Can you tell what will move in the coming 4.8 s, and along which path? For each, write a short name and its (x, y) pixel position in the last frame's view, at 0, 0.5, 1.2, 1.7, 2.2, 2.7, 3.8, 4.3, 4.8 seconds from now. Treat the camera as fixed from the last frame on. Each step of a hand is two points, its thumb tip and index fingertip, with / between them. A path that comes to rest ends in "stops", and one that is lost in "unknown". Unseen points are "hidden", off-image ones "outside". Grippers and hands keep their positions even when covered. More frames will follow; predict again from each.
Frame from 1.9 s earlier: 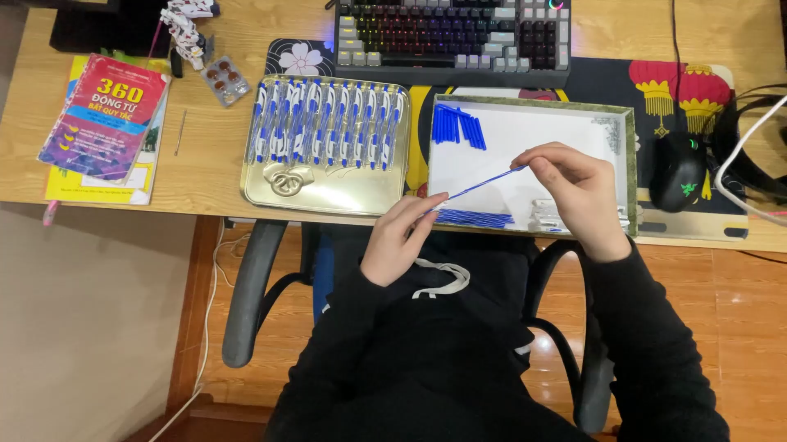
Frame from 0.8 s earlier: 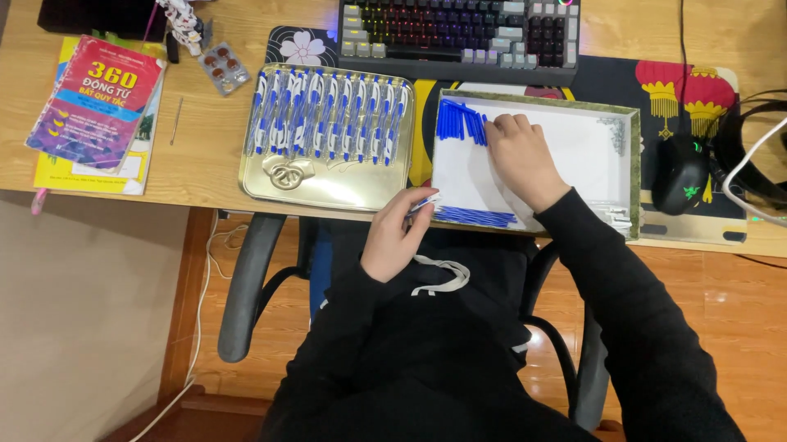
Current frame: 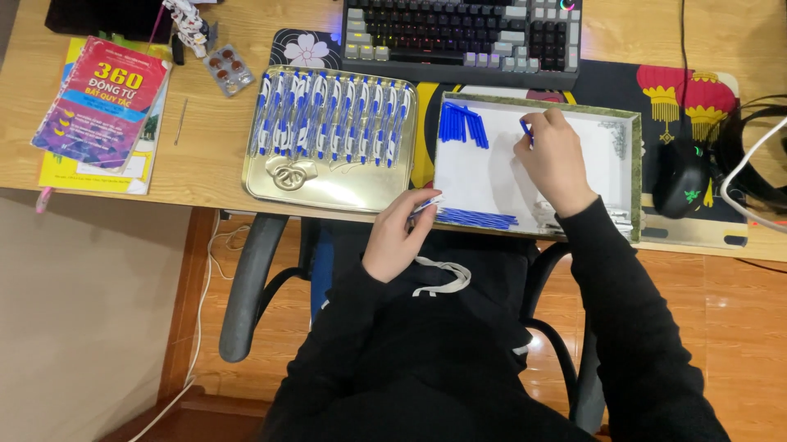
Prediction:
clear pen barrel with white clip: (422, 207) (426, 220) (436, 223) (438, 224) (432, 223) (435, 229) (437, 231) (444, 223) (455, 216)
short blue pen plunger: (526, 129) (504, 171) (494, 191) (495, 200) (480, 211) (479, 219) (464, 224) (464, 220) (485, 207)
left hand: (435, 211)/(441, 194) (441, 217)/(454, 198) (450, 220)/(462, 204) (450, 223)/(462, 208) (444, 218)/(456, 203) (459, 224)/(461, 214) (455, 225)/(456, 218) (458, 224)/(449, 209) (455, 225)/(456, 210)
right hand: (530, 138)/(528, 123) (503, 178)/(494, 171) (492, 201)/(486, 188) (484, 216)/(486, 199) (470, 220)/(468, 216) (469, 223)/(470, 209) (466, 225)/(464, 220) (471, 224)/(462, 219) (487, 211)/(484, 205)

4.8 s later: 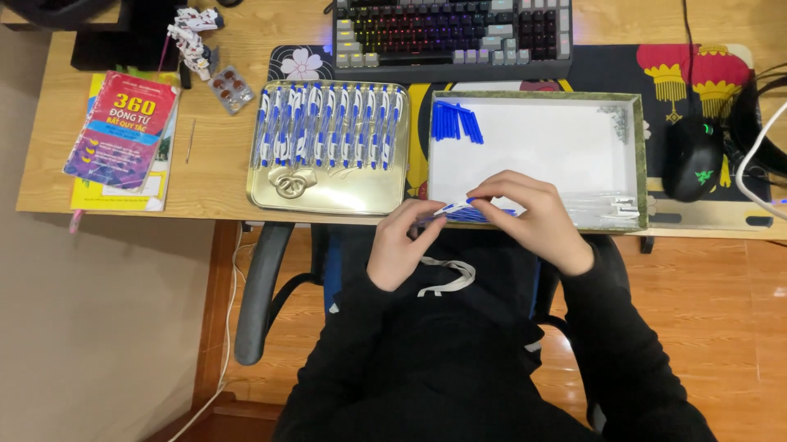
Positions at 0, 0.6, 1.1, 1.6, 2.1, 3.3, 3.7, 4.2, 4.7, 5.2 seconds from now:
clear pen barrel with white clip: (443, 211) (454, 230) (439, 212) (441, 213) (451, 217) (441, 211) (389, 192) (307, 139) (309, 126) (310, 121)
short blue pen plunger: (469, 200) hidden hidden hidden hidden (468, 204) (360, 193) hidden hidden hidden
left hand: (446, 220)/(446, 206) (459, 231)/(464, 220) (439, 216)/(441, 207) (441, 217)/(446, 204) (449, 220)/(454, 209) (436, 214)/(442, 207) (395, 196)/(390, 183) (313, 135)/(307, 117) (316, 124)/(308, 119) (313, 132)/(311, 134)
right hand: (472, 204)/(468, 198) (449, 273)/(454, 166) (489, 209)/(486, 162) (493, 228)/(499, 145) (447, 238)/(465, 159) (452, 221)/(457, 171) (473, 201)/(483, 158) (474, 200)/(482, 161) stops

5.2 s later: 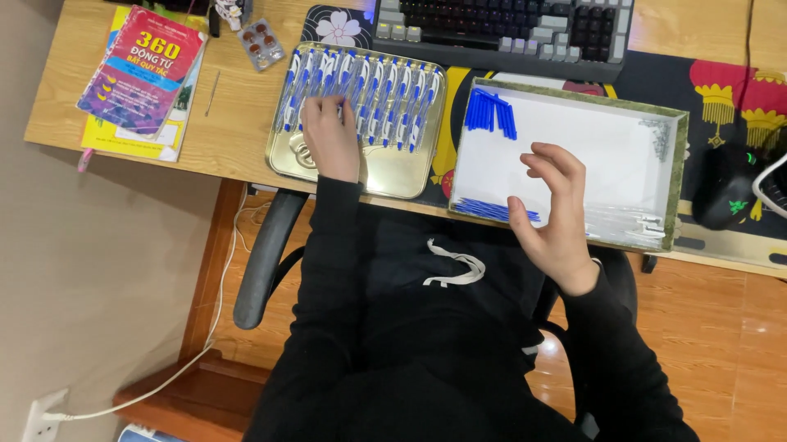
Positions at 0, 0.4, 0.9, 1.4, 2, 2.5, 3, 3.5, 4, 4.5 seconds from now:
clear pen barrel with white clip: hidden hidden hidden hidden (599, 210) (602, 190) (470, 207) (393, 197) (405, 205) (404, 206)
left hand: (343, 103)/(341, 105) (347, 107)/(344, 107) (345, 105)/(341, 104) (345, 99)/(343, 100) (368, 148)/(368, 149) (384, 162)/(388, 158) (461, 218)/(475, 199) (377, 176)/(390, 183) (411, 185)/(410, 191) (411, 185)/(409, 194)
right hand: (512, 192)/(524, 154) (512, 192)/(526, 154) (544, 198)/(548, 180) (562, 209)/(564, 197) (567, 204)/(571, 200) (579, 178)/(582, 171) (517, 184)/(519, 184) (651, 111)/(648, 109) (621, 138)/(629, 139) (643, 127)/(641, 129)

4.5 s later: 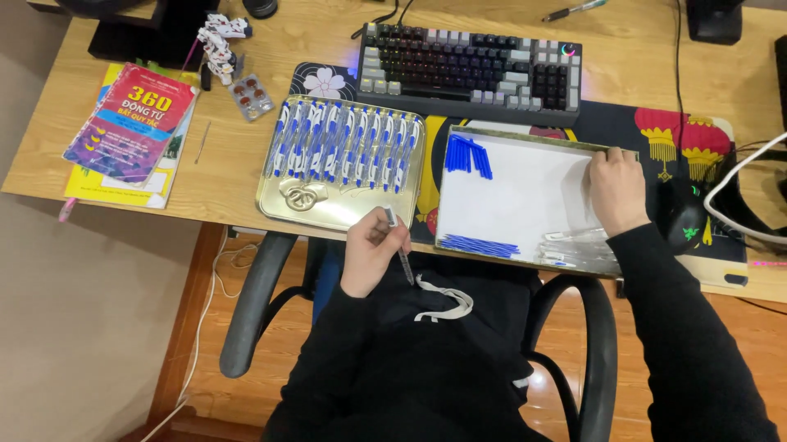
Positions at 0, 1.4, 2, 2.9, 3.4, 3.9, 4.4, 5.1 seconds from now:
clear pen barrel with white clip: (400, 246) (407, 227) (418, 225) (422, 225) (420, 225) (447, 251) stops
small metal spring: hidden hidden (583, 177) (567, 166) (576, 160) (494, 225) (467, 242) hidden
left hand: (405, 225)/(403, 234) (417, 229)/(414, 231) (431, 235)/(423, 231) (435, 232)/(431, 225) (431, 234)/(427, 226) (454, 255)/(456, 244) stops
right hand: (604, 167)/(603, 169) (598, 166)/(602, 173) (585, 175)/(583, 181) (576, 175)/(568, 167) (583, 173)/(573, 161) (503, 227)/(486, 218) (473, 246)/(462, 240) (458, 253)/(453, 237)

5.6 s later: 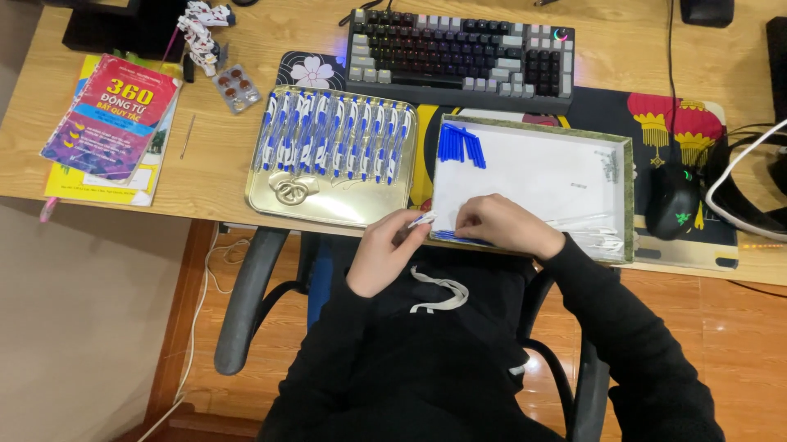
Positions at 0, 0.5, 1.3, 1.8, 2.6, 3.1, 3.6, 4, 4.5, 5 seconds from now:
clear pen barrel with white clip: (418, 222) (420, 222) (426, 227) (424, 230) (421, 226) (421, 239) (422, 240) (433, 242) (428, 235) (425, 235)
thin blue ink refill: hidden hidden hidden (480, 238) (474, 217) (502, 219) (495, 226) (466, 233) hidden hidden
short blue pen plunger: hidden hidden hidden hidden (484, 152) (484, 152) (484, 152) (484, 152) (478, 153) (502, 149)
left hand: (427, 225)/(429, 219) (426, 229)/(430, 219) (435, 233)/(439, 226) (433, 233)/(437, 228) (428, 227)/(441, 208) (441, 239)/(444, 235) (442, 239)/(445, 233) (451, 245)/(452, 232) (441, 238)/(446, 227) (439, 239)/(444, 226)
right hand: (455, 235)/(457, 231) (542, 190)/(547, 172) (572, 191)/(572, 189) (485, 239)/(490, 236) (503, 226)/(498, 220) (516, 218)/(512, 215) (507, 227)/(500, 222) (470, 238)/(466, 231) (479, 155)/(481, 152) (506, 161)/(507, 148)

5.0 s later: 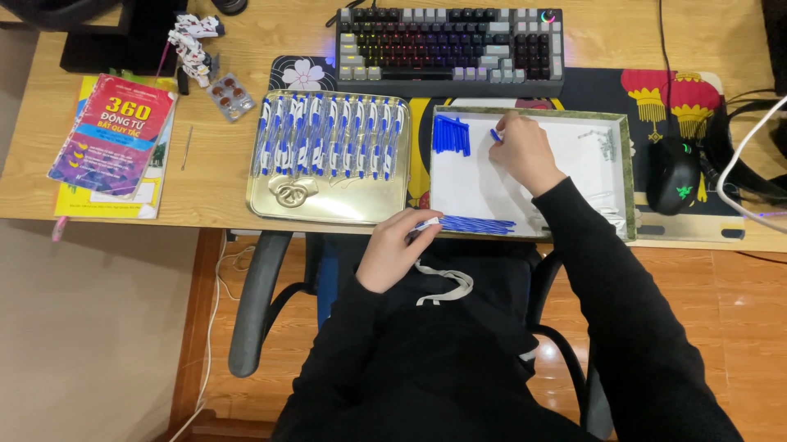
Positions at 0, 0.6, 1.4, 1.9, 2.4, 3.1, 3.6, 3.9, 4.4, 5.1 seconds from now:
clear pen barrel with white clip: (423, 225) (416, 225) (410, 226) (413, 221) (408, 234) (420, 232) (413, 237) (406, 242) (387, 245) (342, 130)
short blue pen plunger: (496, 135) (448, 205) (435, 212) (430, 214) (381, 201) (380, 208) (379, 212) (378, 215) (360, 213) (349, 102)
black computer mouse: (673, 176) (673, 176) (673, 176) (673, 176) (692, 172) (680, 171) (677, 171) (672, 168) (660, 163) (673, 170)
left hand: (436, 227)/(441, 215) (432, 218)/(439, 210) (427, 220)/(432, 213) (430, 217)/(434, 211) (381, 191)/(388, 219) (392, 203)/(390, 224) (366, 197)/(380, 225) (382, 198)/(386, 222) (362, 194)/(373, 207) (344, 128)/(336, 109)
right hand: (500, 147)/(500, 134) (446, 211)/(444, 196) (443, 212)/(439, 202) (488, 209)/(476, 179) (687, 151)/(694, 142) (666, 167)/(690, 147) (666, 169)/(687, 148) (662, 169)/(683, 147) (658, 159)/(664, 176) (660, 169)/(681, 149)

